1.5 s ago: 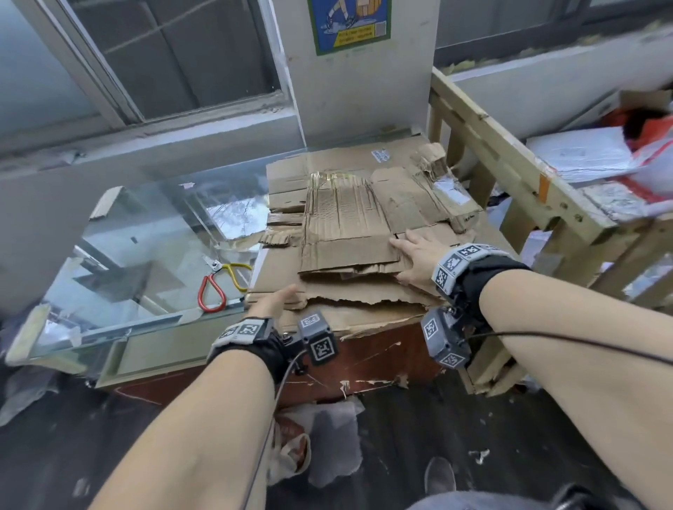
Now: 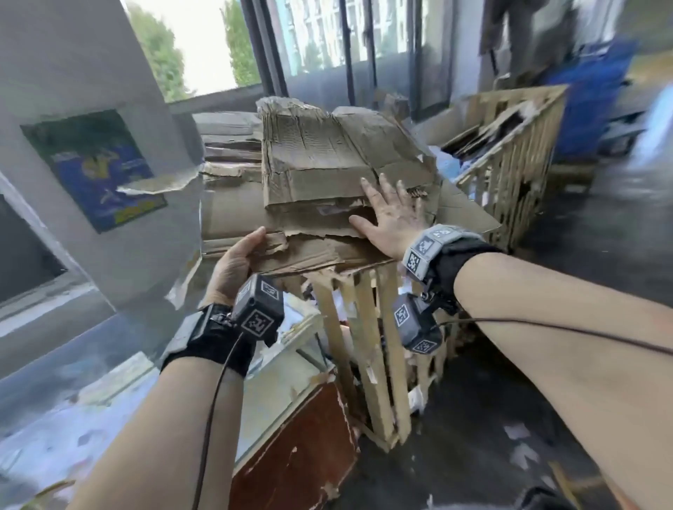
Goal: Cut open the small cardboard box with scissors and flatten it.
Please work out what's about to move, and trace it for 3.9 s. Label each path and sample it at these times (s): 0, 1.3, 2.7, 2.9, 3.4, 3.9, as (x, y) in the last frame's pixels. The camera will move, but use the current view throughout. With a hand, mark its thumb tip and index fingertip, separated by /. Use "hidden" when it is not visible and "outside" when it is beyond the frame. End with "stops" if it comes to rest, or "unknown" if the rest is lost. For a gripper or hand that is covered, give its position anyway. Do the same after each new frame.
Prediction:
stack of flattened brown cardboard: (321, 184) (560, 156) (550, 259) (543, 277) (554, 302) (534, 302)
left hand: (274, 229)/(287, 241) (517, 166)/(523, 170) (526, 264)/(532, 270) (521, 281)/(529, 288) (526, 308)/(534, 316) (502, 317)/(508, 324)
right hand: (357, 215)/(368, 178) (574, 180)/(596, 164) (552, 274)/(561, 263) (543, 292)/(552, 281) (546, 318)/(555, 305) (528, 324)/(525, 310)

